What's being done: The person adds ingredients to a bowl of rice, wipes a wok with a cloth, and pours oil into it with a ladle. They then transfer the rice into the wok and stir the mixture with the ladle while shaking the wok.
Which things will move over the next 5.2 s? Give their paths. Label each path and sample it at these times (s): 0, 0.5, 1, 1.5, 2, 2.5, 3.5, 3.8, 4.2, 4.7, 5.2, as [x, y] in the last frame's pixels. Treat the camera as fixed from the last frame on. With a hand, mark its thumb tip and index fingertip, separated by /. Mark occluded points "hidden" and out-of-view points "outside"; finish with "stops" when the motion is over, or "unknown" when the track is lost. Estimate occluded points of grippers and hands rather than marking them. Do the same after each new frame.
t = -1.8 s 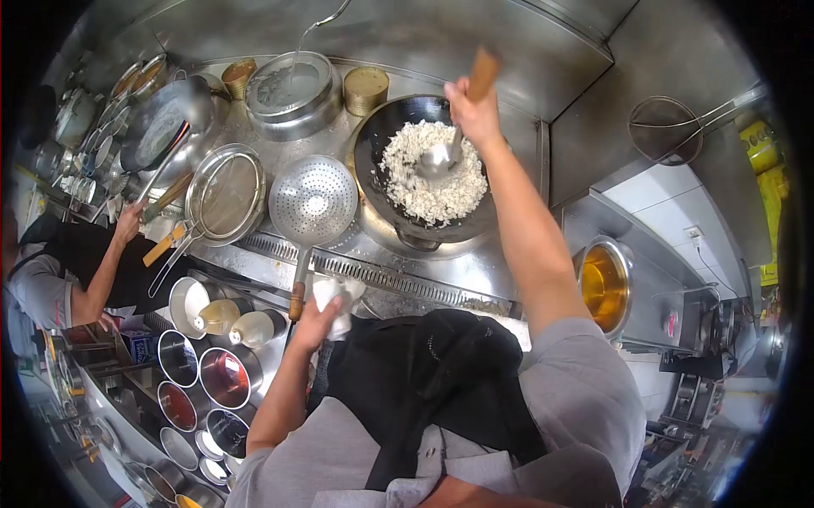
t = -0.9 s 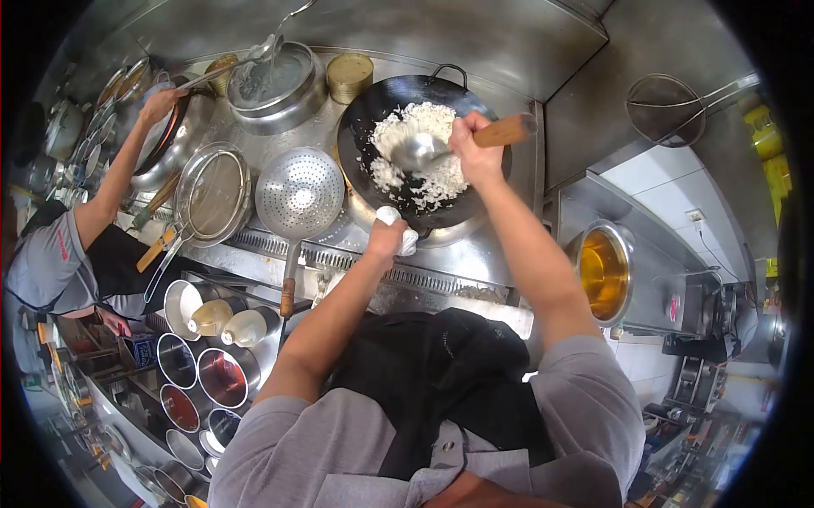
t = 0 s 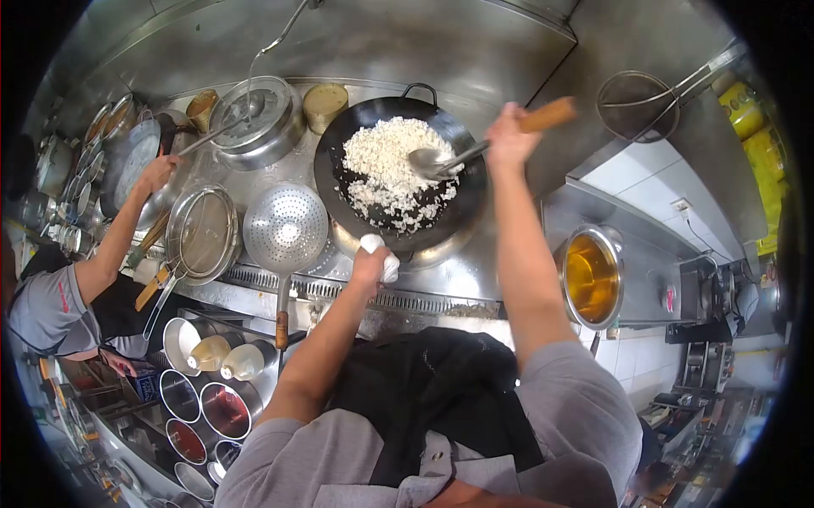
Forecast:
steel ladle with wooden handle: [478, 149] [465, 120] [438, 118] [391, 158] [440, 172] [436, 148] [407, 125] [386, 146] [420, 166] [428, 164] [426, 156]
black wok with rice: [401, 173] [399, 170] [391, 174] [392, 179] [392, 177] [392, 175] [380, 174] [384, 174] [386, 179] [382, 199] [380, 204]
white cloth: [380, 255] [376, 253] [375, 252] [373, 251] [373, 250] [370, 249] [369, 247] [370, 247] [368, 248] [376, 269] [377, 278]
left hand: [386, 247]/[386, 243] [380, 246]/[380, 241] [376, 243]/[376, 239] [376, 243]/[376, 240] [376, 242]/[376, 237] [374, 244]/[374, 240] [371, 240]/[367, 234] [371, 240]/[368, 234] [375, 241]/[375, 241] [383, 262]/[383, 258] [380, 272]/[381, 264]
right hand: [512, 95]/[510, 111] [474, 44]/[481, 57] [461, 76]/[464, 92] [364, 127]/[383, 137] [429, 110]/[440, 128] [439, 100]/[444, 111] [404, 70]/[412, 80] [391, 105]/[404, 121] [427, 119]/[436, 134] [436, 102]/[451, 113] [433, 84]/[440, 98]

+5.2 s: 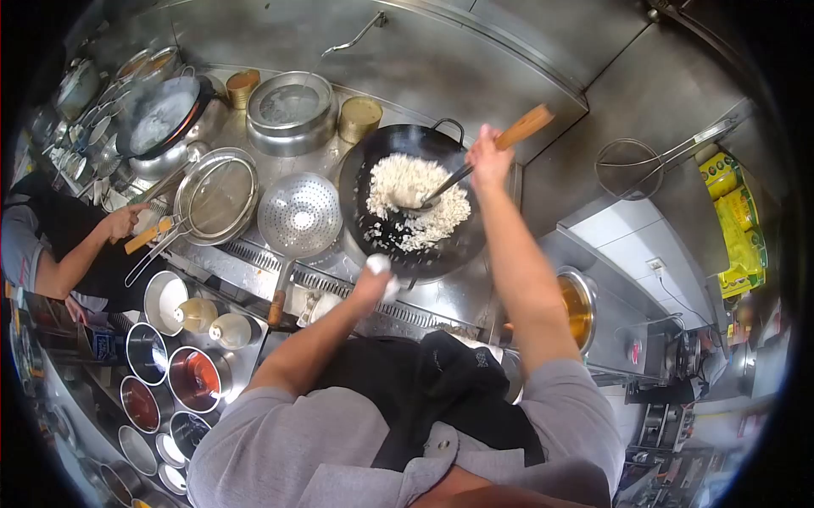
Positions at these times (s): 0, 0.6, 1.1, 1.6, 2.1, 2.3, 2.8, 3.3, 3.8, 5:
steel ladle with wooden handle: [463, 171] [484, 159] [463, 163] [479, 151] [467, 137] [458, 156] [447, 181] [454, 176] [514, 188] [447, 162]
black wok with rice: [415, 202] [407, 213] [422, 188] [422, 188] [422, 188] [422, 188] [422, 192] [429, 190] [434, 184] [426, 179]
white cloth: [383, 276] [368, 307] [351, 287] [272, 331] [320, 312] [347, 296] [389, 257] [393, 256] [392, 255] [380, 248]
left hand: [388, 270]/[389, 264] [379, 295]/[380, 284] [354, 268]/[357, 270] [275, 319]/[275, 318] [332, 305]/[326, 295] [354, 285]/[352, 283] [393, 237]/[396, 250] [402, 246]/[400, 247] [401, 248]/[400, 249] [387, 241]/[386, 238]
right hand: [483, 118]/[484, 130] [504, 103]/[508, 116] [476, 110]/[481, 120] [479, 79]/[484, 95] [485, 104]/[479, 117] [458, 102]/[462, 121] [445, 146]/[446, 164] [458, 149]/[461, 163] [536, 141]/[533, 154] [449, 133]/[455, 144]

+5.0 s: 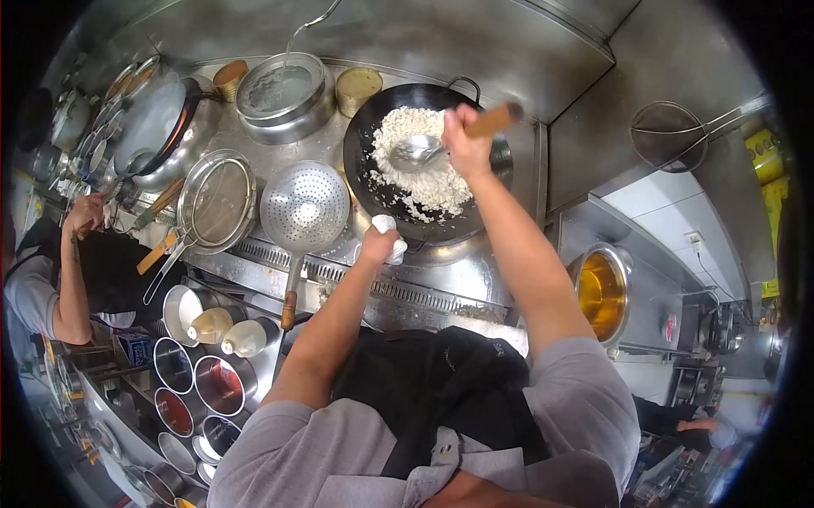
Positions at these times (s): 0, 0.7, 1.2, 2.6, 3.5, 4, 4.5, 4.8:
steel ladle with wooden handle: [448, 142] [444, 116] [448, 161] [483, 119] [427, 132] [495, 143] [508, 130] [461, 166]
black wok with rice: [427, 163] [420, 163] [424, 170] [428, 162] [422, 162] [416, 184] [400, 216] [417, 183]
white cloth: [389, 237] [388, 235] [389, 235] [389, 237] [390, 235] [385, 262] [361, 315] [400, 254]
left hand: [396, 230]/[396, 225] [390, 227]/[391, 222] [392, 228]/[389, 220] [395, 228]/[394, 226] [392, 229]/[390, 221] [392, 253]/[392, 247] [370, 310]/[366, 296] [406, 250]/[406, 244]
right hand: [445, 106]/[456, 119] [442, 60]/[446, 78] [455, 107]/[466, 137] [499, 41]/[505, 64] [419, 96]/[429, 115] [531, 73]/[525, 93] [555, 53]/[554, 76] [478, 99]/[485, 112]

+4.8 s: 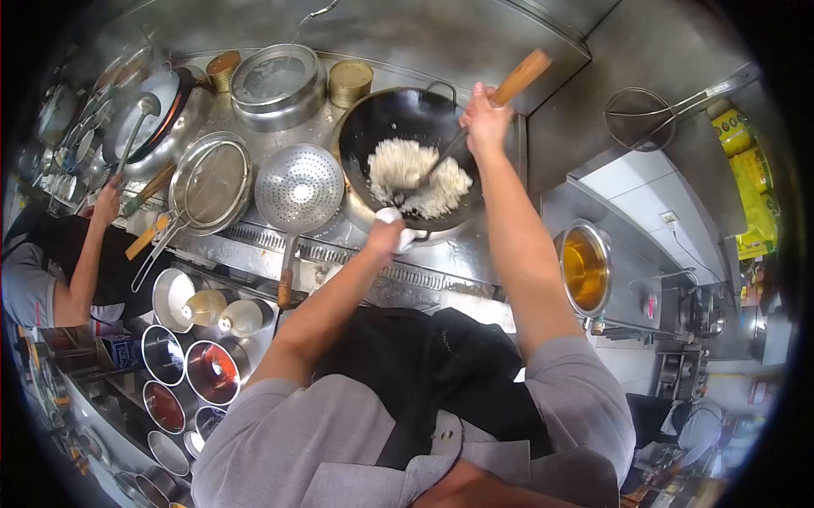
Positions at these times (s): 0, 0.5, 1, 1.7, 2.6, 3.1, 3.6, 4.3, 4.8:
steel ladle with wooden handle: [458, 137] [465, 139] [531, 108] [447, 104] [504, 143] [493, 123] [533, 103] [464, 86] [459, 93]
black wok with rice: [413, 159] [417, 162] [420, 151] [420, 151] [420, 151] [427, 146] [422, 138] stops
white cloth: [396, 227] [394, 236] [388, 225] [304, 294] [390, 231] [393, 217] [389, 216] stops
left hand: [401, 223]/[401, 218] [400, 232]/[400, 226] [391, 205]/[394, 212] [306, 280]/[305, 274] [385, 204]/[394, 217] [401, 209]/[400, 208] [394, 208]/[392, 206] [389, 202]/[384, 199] [389, 203]/[379, 200]
right hand: [474, 80]/[479, 91] [484, 85]/[488, 98] [585, 28]/[591, 36] [434, 49]/[444, 64] [519, 77]/[519, 88] [523, 76]/[520, 87] [569, 65]/[567, 80] [476, 62]/[477, 80] [454, 37]/[462, 53]

